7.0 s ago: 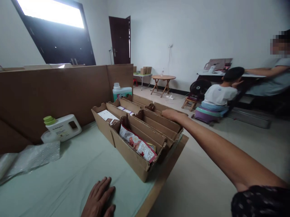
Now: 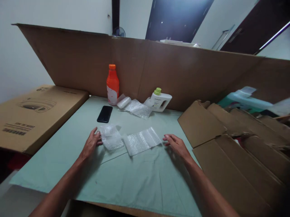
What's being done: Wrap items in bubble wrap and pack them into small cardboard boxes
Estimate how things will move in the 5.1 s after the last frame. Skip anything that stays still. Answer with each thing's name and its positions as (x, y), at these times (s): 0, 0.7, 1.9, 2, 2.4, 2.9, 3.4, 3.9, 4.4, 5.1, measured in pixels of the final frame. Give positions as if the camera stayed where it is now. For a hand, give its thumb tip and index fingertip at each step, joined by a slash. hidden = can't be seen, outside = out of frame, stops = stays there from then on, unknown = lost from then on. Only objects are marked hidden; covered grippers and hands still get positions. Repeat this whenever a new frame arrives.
cardboard box with red and white pouch: (231, 175) (231, 175) (231, 175) (231, 175) (231, 175) (231, 175) (231, 175) (239, 179) (179, 175) (150, 150)
narrow bubble wrap strip: (110, 137) (134, 106) (137, 108) stops
wide bubble wrap sheet: (142, 140) (147, 105) (141, 107) stops
left hand: (102, 130)/(99, 127) (125, 113)/(121, 103) (137, 122)/(136, 115) (137, 120)/(137, 114) (110, 117)/(107, 109) (108, 114)/(106, 107) (120, 152)/(123, 144) (112, 168)/(115, 157) (112, 170)/(112, 154) (133, 164)/(129, 154)
right hand: (165, 134)/(162, 136) (150, 101)/(152, 94) (153, 129)/(151, 126) (153, 129)/(151, 126) (153, 128)/(151, 126) (152, 128)/(151, 127) (151, 138)/(150, 133) (277, 202)/(279, 190) outside (167, 174)/(165, 163)

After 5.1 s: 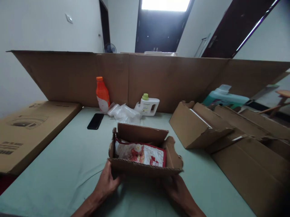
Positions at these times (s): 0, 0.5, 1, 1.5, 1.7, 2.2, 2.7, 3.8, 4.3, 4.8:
cardboard box with red and white pouch: (141, 156) (132, 148) (136, 137) (136, 137) (132, 136) (132, 133) (132, 124) stops
narrow bubble wrap strip: (128, 115) (128, 115) (128, 115) (160, 109) (177, 138) (171, 141) (163, 142) (123, 207) (123, 200) (131, 210)
left hand: (122, 172)/(119, 162) (113, 163)/(112, 159) (117, 152)/(116, 147) (116, 152)/(115, 146) (117, 151)/(114, 145) (118, 145)/(116, 137) (118, 148)/(112, 135) (114, 199)/(122, 185) outside/(105, 191) outside
right hand: (158, 179)/(156, 168) (147, 167)/(147, 155) (156, 134)/(153, 131) (164, 119)/(162, 118) (183, 149)/(185, 149) (148, 146)/(148, 141) (164, 149)/(162, 140) (130, 186)/(129, 173) (138, 149)/(142, 138) (148, 187)/(143, 168)

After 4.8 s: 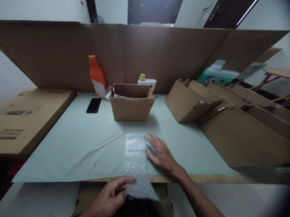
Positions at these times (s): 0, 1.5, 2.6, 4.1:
cardboard box with red and white pouch: (132, 104) (132, 104) (132, 104) (131, 121)
narrow bubble wrap strip: (137, 166) (127, 148) (125, 145) hidden
left hand: (128, 193)/(135, 181) (121, 161)/(121, 149) (117, 154)/(115, 143) (116, 131)/(124, 130)
right hand: (149, 153)/(144, 140) (135, 172)/(129, 168) (133, 158)/(129, 152) unknown

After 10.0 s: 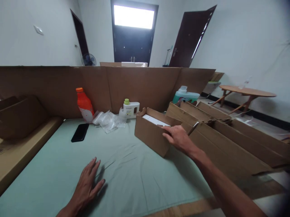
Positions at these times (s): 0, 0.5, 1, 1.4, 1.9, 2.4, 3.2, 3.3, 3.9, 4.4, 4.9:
cardboard box with white carton: (155, 131) (141, 146) (116, 135) (119, 140) (116, 138) (111, 136) (111, 124) stops
wide bubble wrap sheet: (111, 121) (111, 121) (111, 121) (108, 115) (131, 102) (147, 131) (149, 134) (149, 134) (132, 166) (128, 174) (132, 174)
left hand: (101, 178)/(101, 161) (121, 175)/(113, 154) (102, 151)/(97, 143) (100, 165)/(92, 154) (98, 160)/(94, 151) (99, 151)/(95, 144) (103, 137)/(99, 134) (102, 137)/(99, 132) (111, 198)/(112, 171) (108, 180)/(109, 175) (110, 174)/(110, 158)
right hand: (163, 133)/(159, 129) (165, 167)/(165, 154) (136, 151)/(133, 143) (118, 116)/(113, 117) (143, 109)/(145, 108) (147, 143)/(146, 136) (127, 139)/(127, 131) (131, 141)/(130, 132) (129, 191)/(124, 189) (146, 187)/(143, 177) (149, 173)/(152, 165)

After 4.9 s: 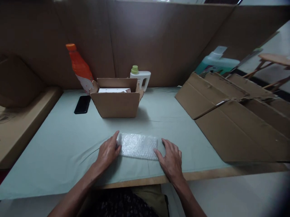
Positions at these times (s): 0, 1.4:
wide bubble wrap sheet: (138, 146) (121, 144)
left hand: (117, 145)/(117, 132) (114, 160)/(117, 149)
right hand: (156, 148)/(160, 141) (134, 166)/(133, 153)

